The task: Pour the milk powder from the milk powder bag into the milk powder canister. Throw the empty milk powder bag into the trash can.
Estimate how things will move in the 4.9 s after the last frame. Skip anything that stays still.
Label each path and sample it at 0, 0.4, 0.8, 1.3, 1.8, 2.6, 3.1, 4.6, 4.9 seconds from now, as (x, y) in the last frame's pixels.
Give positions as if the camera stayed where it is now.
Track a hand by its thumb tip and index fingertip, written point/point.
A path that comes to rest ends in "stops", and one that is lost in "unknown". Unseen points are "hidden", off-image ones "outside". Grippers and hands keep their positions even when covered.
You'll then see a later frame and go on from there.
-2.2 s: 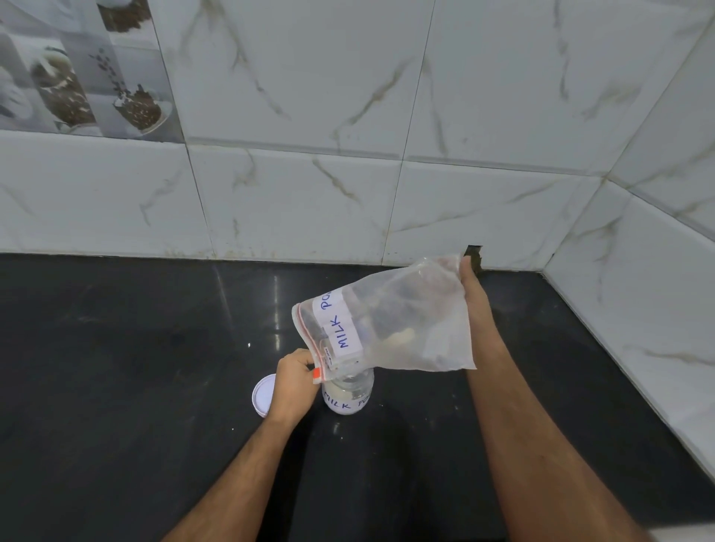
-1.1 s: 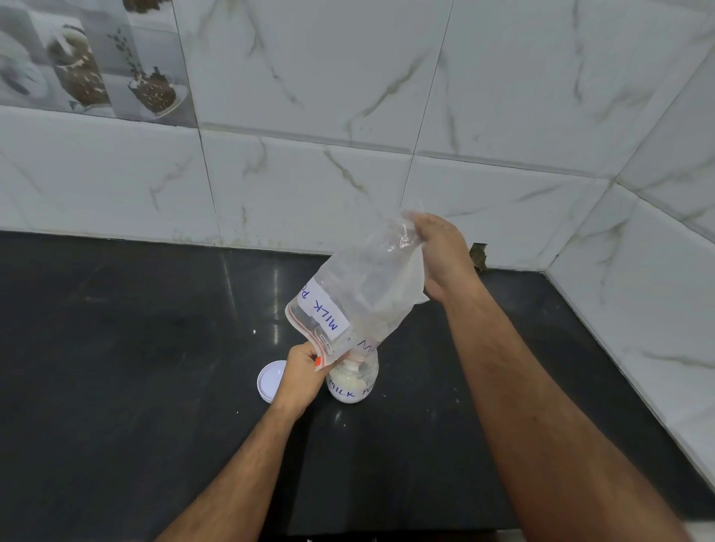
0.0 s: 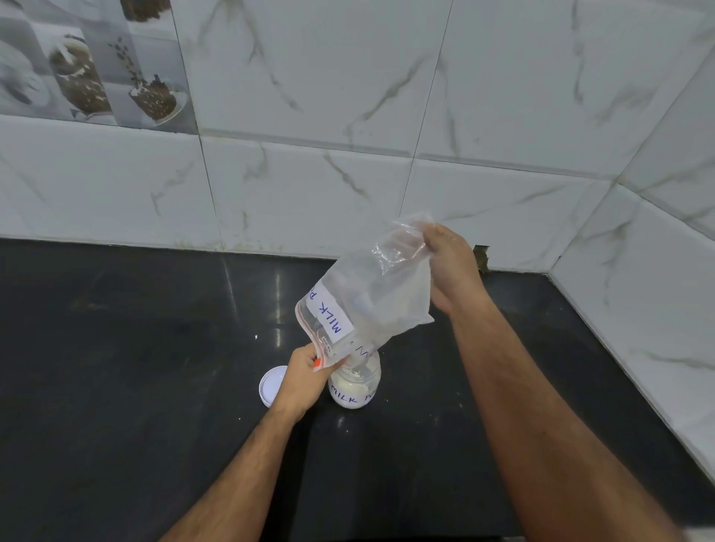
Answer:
clear milk powder zip bag: (369, 293) (372, 286) (371, 289) (377, 290) (402, 311) (440, 314) (472, 302) (481, 374) (482, 384)
left hand: (349, 348)/(351, 333) (350, 337)/(353, 323) (354, 343)/(354, 329) (358, 349)/(354, 329) (358, 344)/(356, 323) (346, 249)/(378, 260) (428, 263)/(434, 258) (439, 377)/(445, 376) (441, 382)/(435, 387)
right hand: (416, 228)/(400, 231) (427, 230)/(413, 224) (422, 233)/(410, 227) (429, 234)/(415, 229) (449, 279)/(433, 273) (478, 329)/(472, 308) (529, 328)/(510, 315) (520, 354)/(512, 347) (524, 383)/(522, 380)

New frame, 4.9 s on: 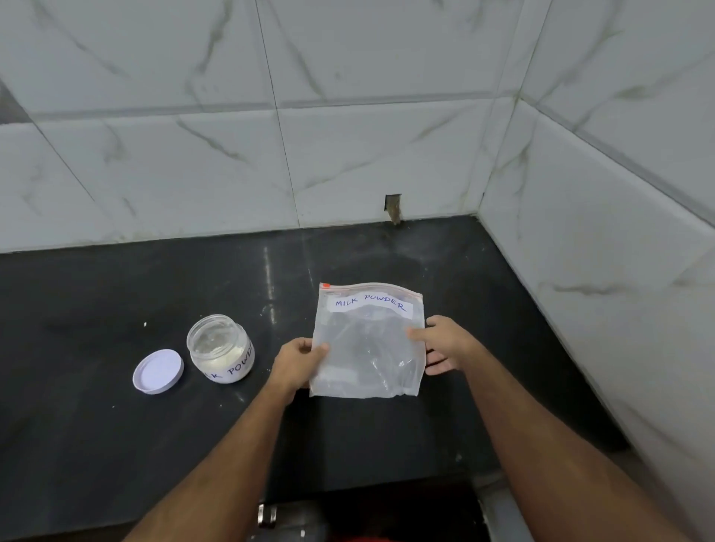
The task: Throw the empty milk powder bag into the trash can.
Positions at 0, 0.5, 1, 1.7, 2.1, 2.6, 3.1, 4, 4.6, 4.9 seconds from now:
clear milk powder zip bag: (369, 342) (369, 343) (372, 346) (368, 346) (375, 320) (378, 319) (422, 439) outside outside outside
left hand: (324, 345)/(321, 350) (327, 386)/(322, 382) (319, 390)/(312, 387) (323, 327)/(325, 332) (320, 310)/(322, 313) (319, 288)/(322, 281) (370, 392)/(379, 397) outside outside outside
right hand: (407, 335)/(416, 332) (415, 400)/(427, 365) (435, 410)/(435, 376) (417, 331)/(415, 333) (425, 312)/(422, 301) (448, 290)/(437, 282) (519, 433)/(503, 412) outside outside outside

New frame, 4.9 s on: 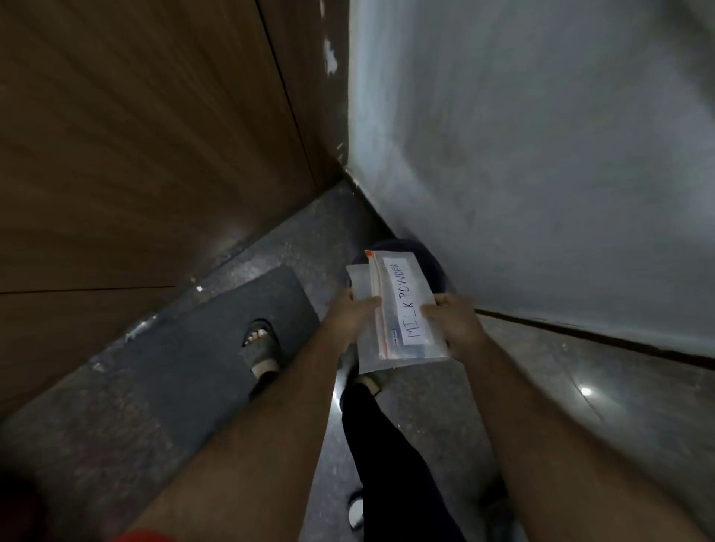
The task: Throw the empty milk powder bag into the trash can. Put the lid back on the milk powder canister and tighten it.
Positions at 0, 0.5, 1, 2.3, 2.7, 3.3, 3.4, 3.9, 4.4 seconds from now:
clear milk powder zip bag: (399, 310) (398, 300) (390, 293) hidden hidden hidden hidden hidden hidden
right hand: (421, 312)/(420, 306) (416, 302)/(418, 295) (408, 299)/(417, 287) unknown

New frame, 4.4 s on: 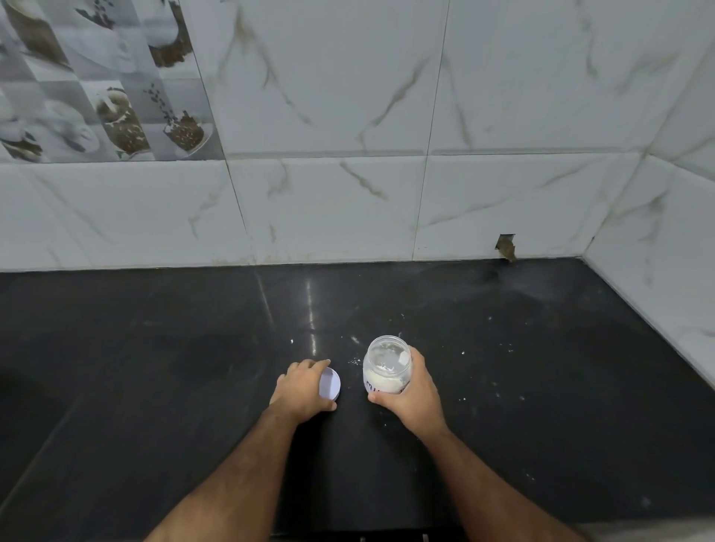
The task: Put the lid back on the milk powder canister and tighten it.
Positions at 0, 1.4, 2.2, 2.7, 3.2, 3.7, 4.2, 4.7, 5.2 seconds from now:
clear labeled milk powder jar: (387, 365) (438, 314) (431, 316) (431, 315) (429, 315) (442, 315) (426, 318) (422, 328) (434, 338)
white round jar lid: (327, 384) (441, 273) (427, 278) (430, 276) (431, 277) (438, 278) (432, 282) (428, 288) (434, 303)
left hand: (336, 405)/(326, 357) (444, 275)/(425, 251) (437, 264)/(424, 284) (419, 275)/(407, 265) (443, 267)/(427, 269) (417, 284)/(402, 264) (453, 275)/(419, 256) (450, 286)/(415, 263) (412, 314)/(420, 324)
right hand: (368, 400)/(399, 349) (422, 323)/(445, 289) (407, 329)/(430, 296) (419, 323)/(432, 295) (411, 326)/(438, 290) (423, 321)/(449, 290) (405, 326)/(435, 290) (405, 339)/(424, 303) (428, 354)/(441, 319)

